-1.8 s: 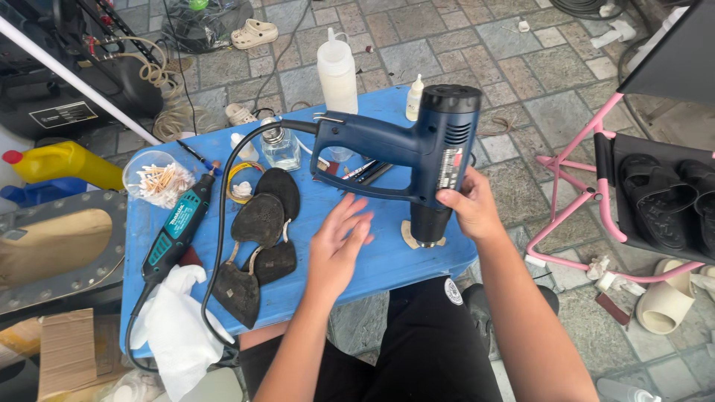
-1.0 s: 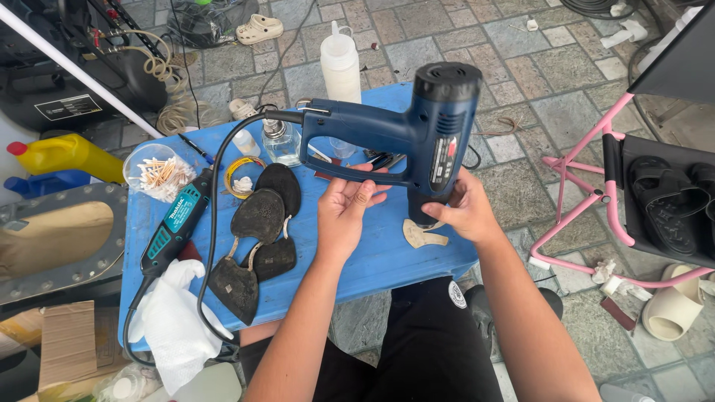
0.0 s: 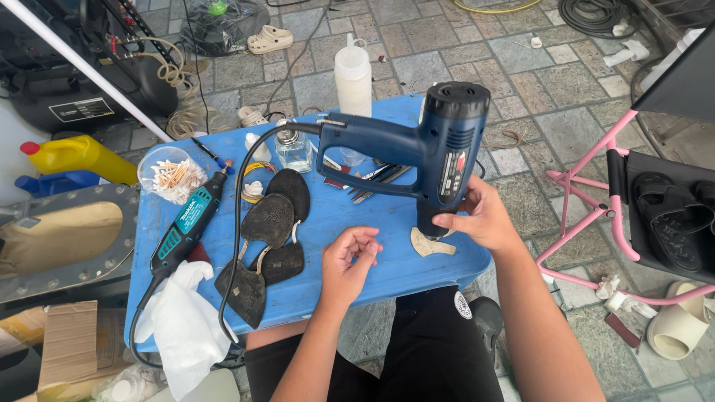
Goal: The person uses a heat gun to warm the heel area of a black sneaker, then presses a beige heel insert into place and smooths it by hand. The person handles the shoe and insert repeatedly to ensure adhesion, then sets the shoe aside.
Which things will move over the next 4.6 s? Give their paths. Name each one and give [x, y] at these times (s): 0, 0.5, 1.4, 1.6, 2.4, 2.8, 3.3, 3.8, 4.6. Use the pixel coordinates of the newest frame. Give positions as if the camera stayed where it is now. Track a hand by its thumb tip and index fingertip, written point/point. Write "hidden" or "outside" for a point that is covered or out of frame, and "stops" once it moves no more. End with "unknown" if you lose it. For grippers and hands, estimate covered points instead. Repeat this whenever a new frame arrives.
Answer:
dark blue heat gun: [433, 151] [479, 210] [526, 269] [520, 233] hidden hidden hidden hidden hidden
left hand: [386, 228]/[387, 214] [457, 251]/[457, 214] [506, 326]/[511, 313] [462, 335]/[464, 324] [496, 347]/[481, 281] [508, 314]/[464, 221] unknown
right hand: [418, 215]/[422, 163] [450, 236]/[450, 196] [512, 323]/[506, 269] [516, 353]/[503, 256] unknown

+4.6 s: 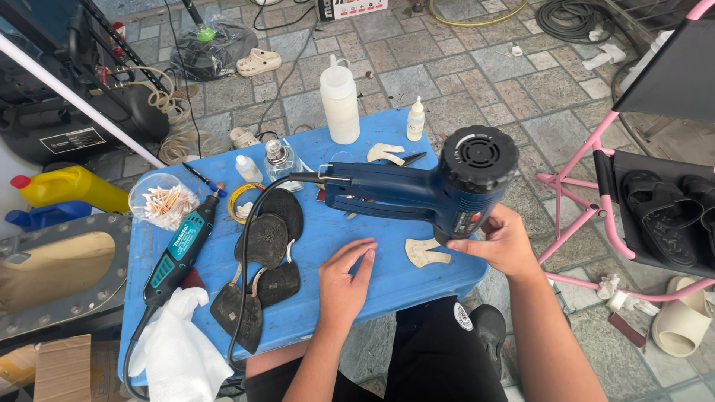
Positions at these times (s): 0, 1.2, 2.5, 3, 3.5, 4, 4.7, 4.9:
dark blue heat gun: [449, 192] [425, 206] [405, 206] [445, 226] [474, 209] [458, 202] [433, 198] [425, 198]
left hand: [372, 251]/[374, 243] [368, 270]/[370, 261] [368, 291]/[366, 287] [433, 323]/[431, 281] [456, 305]/[454, 263] [399, 256]/[400, 245] [406, 299]/[413, 263] [410, 306]/[418, 265]
right hand: [452, 249]/[455, 212] [436, 270]/[436, 233] [407, 268]/[409, 233] [458, 292]/[459, 250] [481, 273]/[482, 236] [464, 267]/[463, 231] [445, 261]/[446, 223] [437, 255]/[437, 217]

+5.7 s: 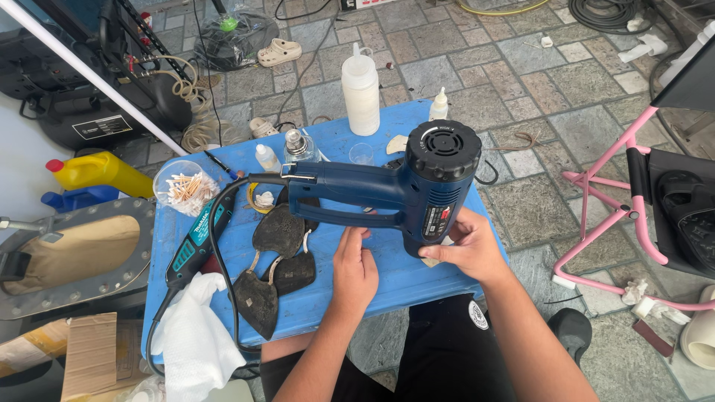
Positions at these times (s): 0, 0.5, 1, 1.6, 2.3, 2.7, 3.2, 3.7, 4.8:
dark blue heat gun: [417, 190] [487, 190] [511, 180] [439, 177] [478, 185] [467, 182] [422, 199] [468, 240] [448, 219]
black sneaker with white stripes: [516, 339] [516, 339] [516, 339] [516, 339] [516, 339] [516, 339] [516, 339] [516, 339] [539, 327]
left hand: [363, 247]/[372, 218] [452, 277]/[461, 247] [463, 265]/[475, 230] [382, 235]/[386, 220] [471, 310]/[462, 238] [447, 293]/[442, 239] [369, 264]/[355, 248] [453, 274]/[447, 218] [429, 250]/[419, 215]
right hand: [423, 255]/[425, 220] [484, 259]/[488, 226] [506, 246]/[510, 211] [437, 239]/[441, 207] [486, 246]/[489, 206] [474, 241]/[476, 204] [433, 263]/[435, 229] [489, 294]/[482, 243] [531, 328]/[547, 323]

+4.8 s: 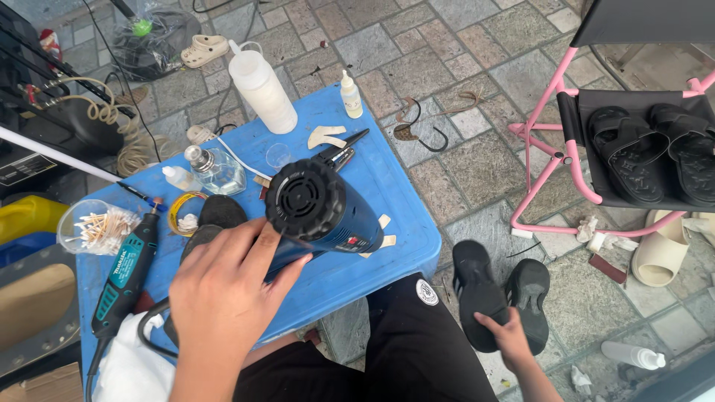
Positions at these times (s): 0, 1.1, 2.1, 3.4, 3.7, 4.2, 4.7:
dark blue heat gun: [315, 221] [354, 323] [228, 342] [279, 297] [278, 297] [291, 298] [301, 301]
black sneaker with white stripes: [480, 294] [459, 341] [348, 342] [346, 352] [343, 348] [342, 348] [329, 346]
left hand: [302, 261]/[275, 226] [334, 359]/[315, 315] [216, 379]/[186, 357] [305, 377]/[270, 369] [326, 374]/[277, 352] [325, 373]/[265, 328] [325, 364]/[260, 325]
right hand: [466, 300]/[486, 288] [461, 317]/[446, 302] [373, 309]/[372, 292] [308, 343]/[289, 286] [303, 341]/[285, 273] [316, 346]/[295, 290] [333, 339]/[311, 286]

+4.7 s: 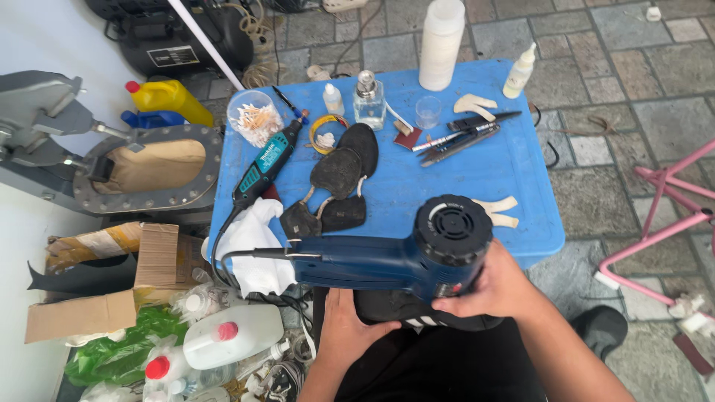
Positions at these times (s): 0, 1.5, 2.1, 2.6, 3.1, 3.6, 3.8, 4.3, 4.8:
dark blue heat gun: [419, 257] [434, 229] [428, 233] [421, 251] [536, 215] [469, 237] [448, 242] [442, 260] [458, 249]
black sneaker with white stripes: [419, 309] [425, 305] [422, 305] [415, 312] [432, 300] [431, 307] [424, 305] [423, 313] [433, 309]
left hand: [399, 324]/[353, 265] [379, 312]/[373, 304] [361, 258]/[361, 237] [357, 279]/[365, 271] [417, 330]/[425, 290] [405, 329]/[403, 304] [363, 311]/[361, 296] [385, 312]/[384, 302] [401, 322]/[400, 297]
right hand: [439, 304]/[435, 246] [440, 284]/[441, 237] [429, 283]/[433, 235] [429, 305]/[426, 251] [532, 270]/[552, 200] [463, 290]/[468, 247] [444, 295]/[444, 261] [448, 312]/[448, 258] [464, 298]/[470, 244]

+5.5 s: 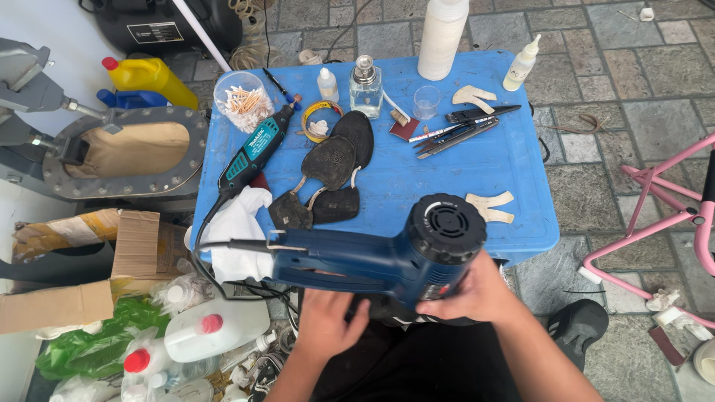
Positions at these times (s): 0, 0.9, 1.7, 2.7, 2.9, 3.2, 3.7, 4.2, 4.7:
dark blue heat gun: [411, 257] [450, 231] [515, 171] [507, 147] [499, 145] [495, 150] [401, 202] [193, 370] [247, 401]
black sneaker with white stripes: [400, 312] [417, 301] [424, 294] [417, 295] stops
left hand: [366, 304]/[361, 276] [390, 324]/[405, 292] [386, 317]/[391, 290] [442, 165]/[453, 118] [456, 166]/[452, 114] [437, 172]/[452, 127] [372, 254]/[353, 220] outside/[183, 393] outside/[245, 398]
right hand: [423, 309]/[421, 250] [444, 285]/[453, 227] [509, 228]/[528, 154] [512, 208]/[526, 144] [512, 203]/[526, 132] [508, 211]/[522, 132] [460, 250]/[465, 150] [504, 217]/[505, 163] [497, 224]/[489, 176]

